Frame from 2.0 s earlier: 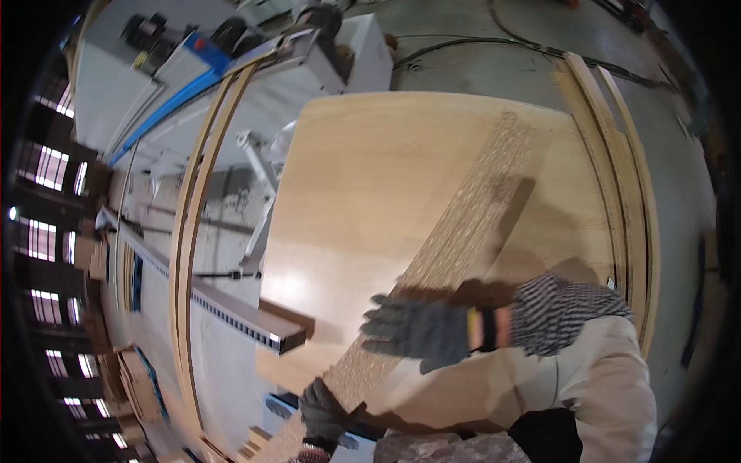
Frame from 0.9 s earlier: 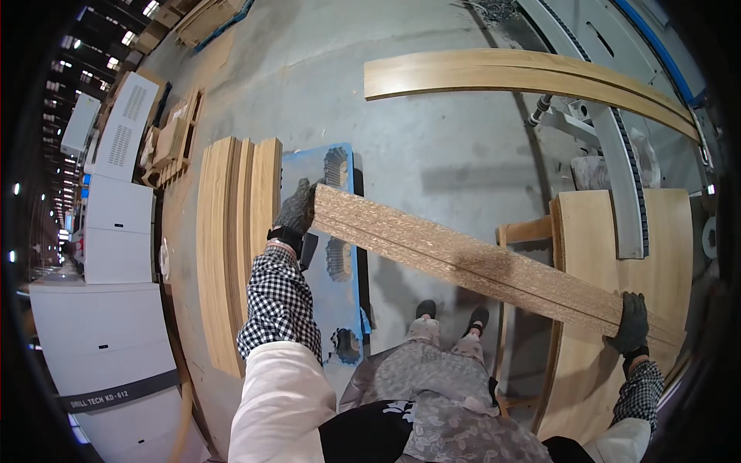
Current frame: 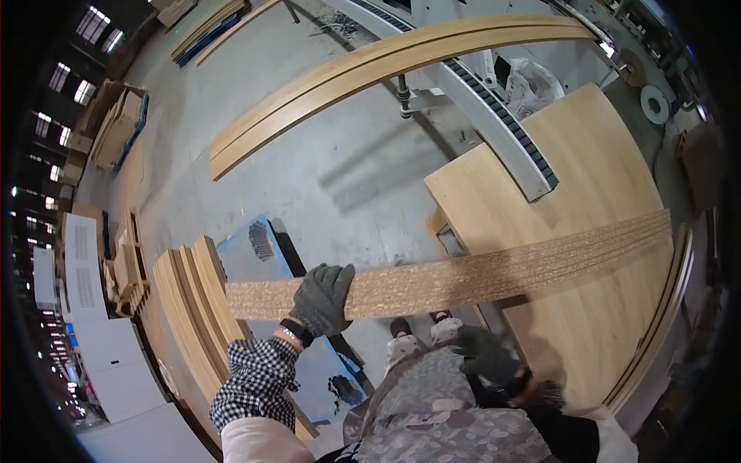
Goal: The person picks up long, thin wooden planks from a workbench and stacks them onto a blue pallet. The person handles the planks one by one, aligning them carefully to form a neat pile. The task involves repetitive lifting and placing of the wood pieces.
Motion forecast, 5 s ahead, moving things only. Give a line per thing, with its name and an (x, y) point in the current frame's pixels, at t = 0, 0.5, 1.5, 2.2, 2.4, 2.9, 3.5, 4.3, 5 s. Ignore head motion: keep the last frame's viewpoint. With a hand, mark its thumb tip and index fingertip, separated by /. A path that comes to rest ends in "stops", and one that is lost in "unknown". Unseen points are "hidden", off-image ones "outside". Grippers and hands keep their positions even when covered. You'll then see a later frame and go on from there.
bundle of long wooden planks: (463, 280) (450, 319) (383, 320) (293, 280) (291, 284) (288, 289) (287, 306) (300, 331) (305, 325)
left hand: (352, 309)/(351, 267) (337, 364)/(323, 330) (330, 392)/(301, 370) (370, 421)/(341, 415) (367, 411)/(344, 408) (328, 364)/(315, 355) (318, 373)/(310, 369) (323, 385)/(324, 379) (319, 381)/(321, 376)
right hand: (469, 350)/(467, 332) (513, 283)/(490, 268) (413, 272)/(379, 256) (289, 289)/(291, 296) (285, 289)/(290, 297) (269, 281)/(275, 285) (261, 288)/(266, 290) (257, 289)/(263, 289) (262, 277)/(268, 278)

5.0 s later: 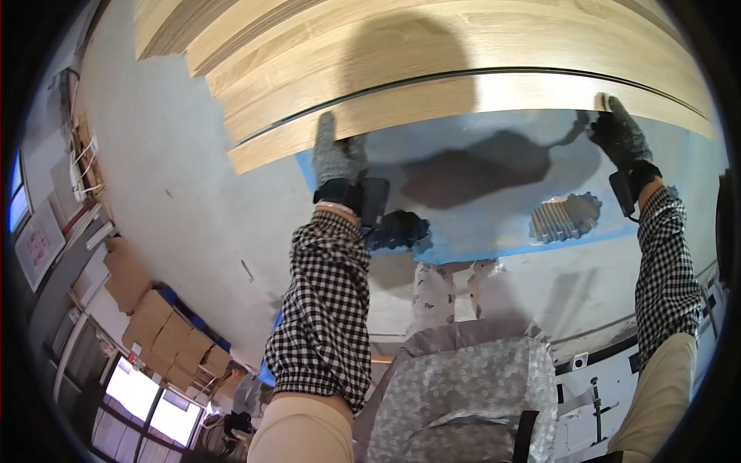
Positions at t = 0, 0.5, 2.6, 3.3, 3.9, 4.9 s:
bundle of long wooden planks: (463, 95) (481, 86) (474, 80) hidden hidden hidden
left hand: (321, 117)/(332, 112) (337, 113)/(341, 107) (345, 61)/(347, 57) (374, 243)/(377, 230) (352, 342)/(362, 323) (410, 397)/(414, 388)
right hand: (610, 99)/(596, 99) (595, 74)/(580, 72) (599, 42)/(600, 32) (530, 231)/(526, 217) (471, 406)/(475, 399) (404, 426)/(406, 424)

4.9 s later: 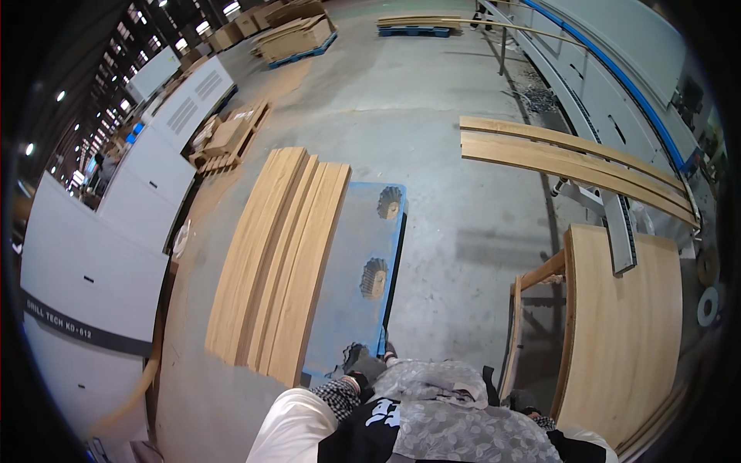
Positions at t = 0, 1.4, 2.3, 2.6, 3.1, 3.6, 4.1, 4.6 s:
bundle of long wooden planks: (585, 171) (585, 171) (585, 171) (585, 171) (585, 171) (585, 171) (585, 171) (588, 187)
left hand: (378, 375)/(376, 372) (389, 304)/(390, 302) (381, 322)/(379, 322) (389, 317)/(389, 316) (397, 317)/(397, 315) (396, 322)/(395, 322) (392, 316)/(391, 316) (453, 167)/(453, 171)
right hand: (503, 402)/(507, 401) (496, 366)/(498, 367) (504, 364)/(506, 366) (498, 380)/(499, 383) (494, 391)/(494, 393) (501, 381)/(502, 383) (495, 389)/(495, 390) (498, 361)/(499, 359)

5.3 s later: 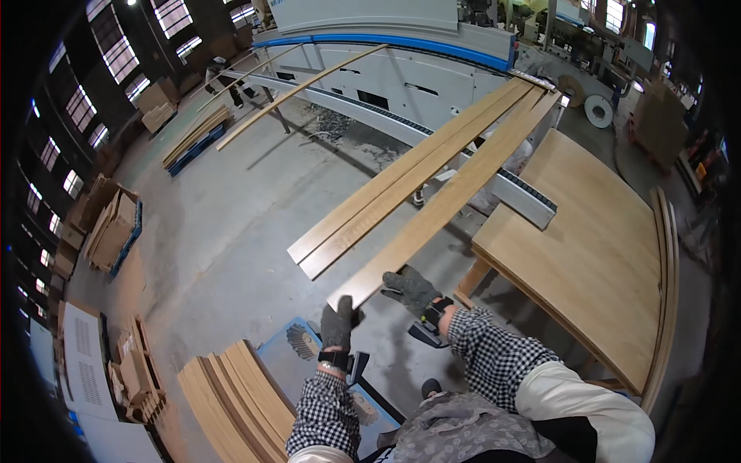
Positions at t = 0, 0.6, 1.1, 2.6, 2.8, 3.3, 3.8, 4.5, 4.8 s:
bundle of long wooden planks: (463, 188) (478, 204) (503, 235) (618, 298) (618, 300) (614, 296) (609, 297) (599, 293) (605, 286)
long thin wooden plank: (295, 89) (295, 89) (295, 89) (295, 89) (295, 89) (295, 89) (295, 89) (529, 237) (594, 280)
left hand: (345, 297)/(345, 297) (332, 269)/(313, 265) (427, 357)/(409, 350) (606, 369)/(599, 371) (595, 355)/(595, 368) (594, 353)/(602, 370) (549, 363)/(556, 358) (433, 374)/(429, 364) (468, 439)/(460, 418)
right hand: (391, 275)/(390, 271) (401, 274)/(403, 272) (471, 327)/(474, 318) (578, 439)/(595, 421) (572, 441)/(589, 421) (565, 436)/(579, 420) (564, 415)/(590, 388) (547, 397)/(577, 369) (530, 356)/(533, 344)

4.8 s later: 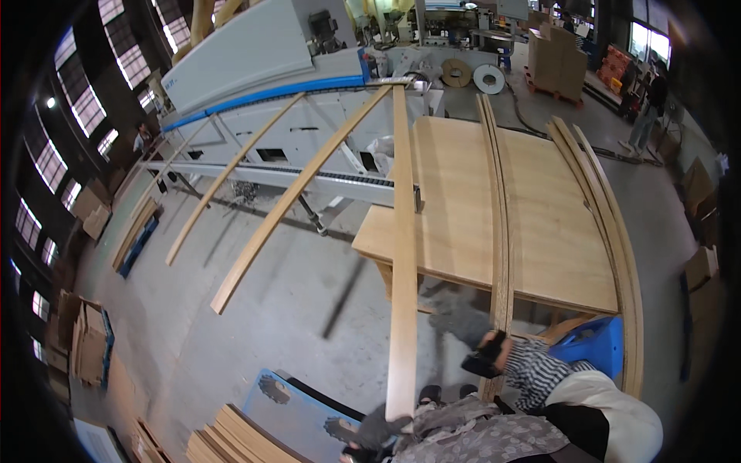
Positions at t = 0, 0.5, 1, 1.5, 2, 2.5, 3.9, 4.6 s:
long thin wooden plank: (405, 237) (462, 240) (540, 239) (520, 245) (504, 235) (515, 243) (505, 251) (505, 251)
long thin wooden plank: (293, 190) (293, 190) (293, 190) (293, 190) (293, 190) (293, 190) (385, 248) (439, 274)
left hand: (411, 419)/(403, 403) (439, 432)/(429, 417) (535, 367)/(531, 358) (501, 377)/(473, 359) (502, 380)/(479, 354) (395, 413)/(386, 406) (378, 422)/(374, 417) (414, 458)/(408, 453)
right hand: (436, 326)/(434, 315) (455, 333)/(458, 325) (534, 308)/(540, 274) (506, 337)/(512, 307) (486, 326)/(507, 296) (502, 308)/(521, 280) (456, 326)/(472, 298) (420, 340)/(419, 340)

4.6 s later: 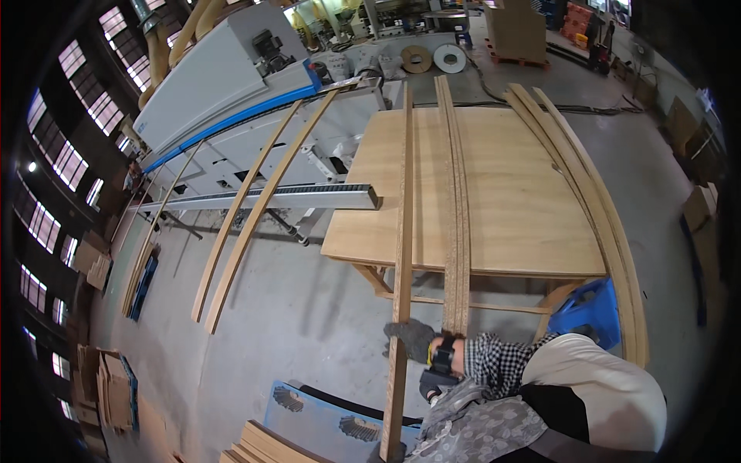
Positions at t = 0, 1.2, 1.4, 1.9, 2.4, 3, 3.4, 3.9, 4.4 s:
bundle of long wooden planks: (459, 231) (457, 231) (454, 226) (444, 249) (441, 249) (444, 251) (427, 289) (450, 247) (460, 195)
long thin wooden plank: (465, 231) (467, 232) (464, 227) (454, 250) (448, 248) (450, 253) (435, 289) (458, 248) (467, 195)
long thin wooden plank: (403, 260) (441, 230) (438, 225) (429, 250) (436, 250) (445, 255) (426, 292) (447, 256) (451, 204)
left hand: (400, 441)/(394, 437) (460, 365)/(434, 338) (463, 354)/(425, 330) (417, 413)/(393, 396) (399, 435)/(372, 428) (423, 354)/(396, 338) (416, 360)/(390, 347) (418, 370)/(392, 355) (418, 385)/(398, 382)
right hand: (389, 326)/(390, 326) (443, 321)/(464, 307) (437, 323)/(461, 313) (447, 308)/(432, 288) (443, 284)/(427, 280) (441, 296)/(421, 283) (478, 206)/(479, 200) (473, 184)/(462, 190) (475, 182)/(461, 186)

